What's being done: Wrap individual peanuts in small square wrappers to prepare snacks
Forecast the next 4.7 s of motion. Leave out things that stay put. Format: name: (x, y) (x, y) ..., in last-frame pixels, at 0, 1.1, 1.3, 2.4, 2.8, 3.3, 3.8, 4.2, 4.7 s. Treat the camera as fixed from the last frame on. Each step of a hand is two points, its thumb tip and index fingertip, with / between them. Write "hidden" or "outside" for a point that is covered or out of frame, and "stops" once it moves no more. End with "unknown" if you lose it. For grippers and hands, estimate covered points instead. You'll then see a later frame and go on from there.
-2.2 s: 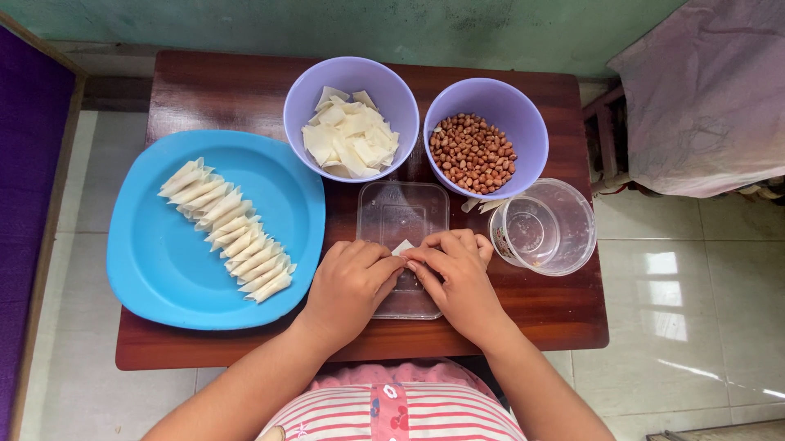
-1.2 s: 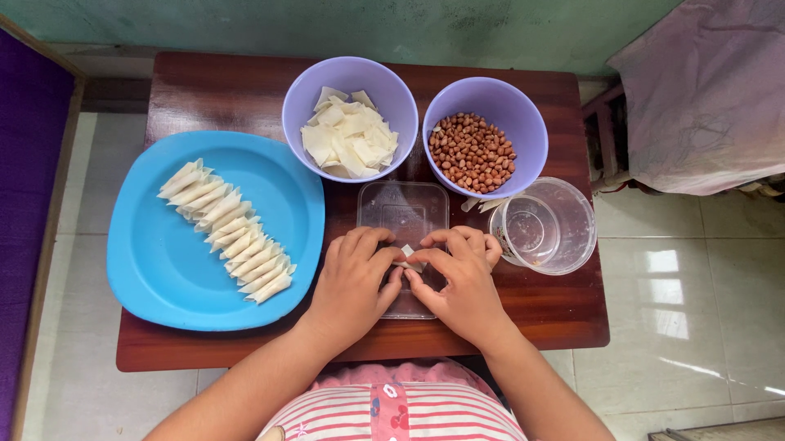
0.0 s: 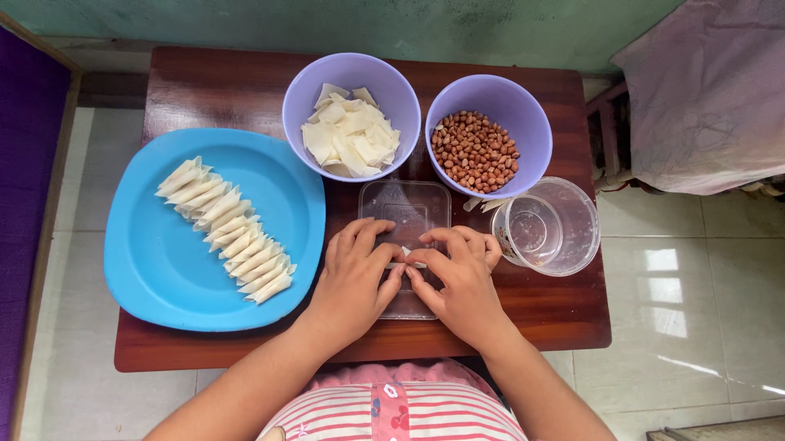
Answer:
right hand: (409, 268)/(411, 261) (410, 261)/(412, 256) (410, 260)/(414, 255) (425, 269)/(422, 256) (515, 248)/(518, 255) (517, 245)/(522, 256) (436, 266)/(416, 252) (425, 269)/(405, 257) (430, 266)/(408, 257)

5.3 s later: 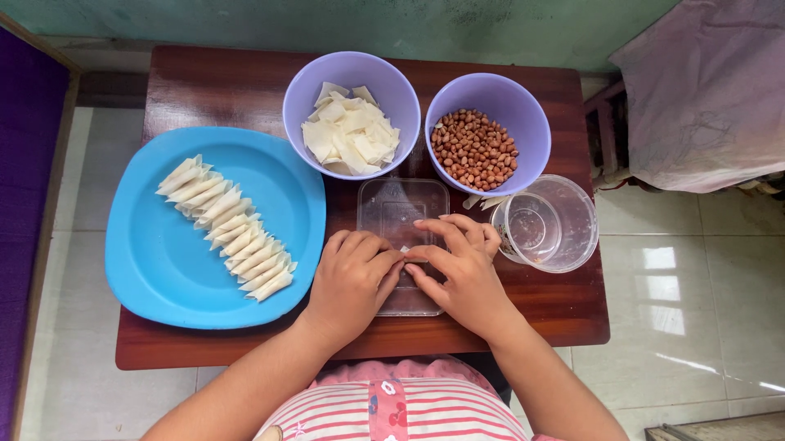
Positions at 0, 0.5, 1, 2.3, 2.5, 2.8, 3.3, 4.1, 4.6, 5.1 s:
left hand: (399, 261)/(398, 258) (394, 254)/(390, 253) (397, 255)/(397, 253) (398, 255)/(399, 248) (398, 254)/(398, 249) (400, 253)/(400, 245) (399, 253)/(397, 247) (401, 259)/(410, 237) (405, 258)/(408, 249) (410, 260)/(411, 242)

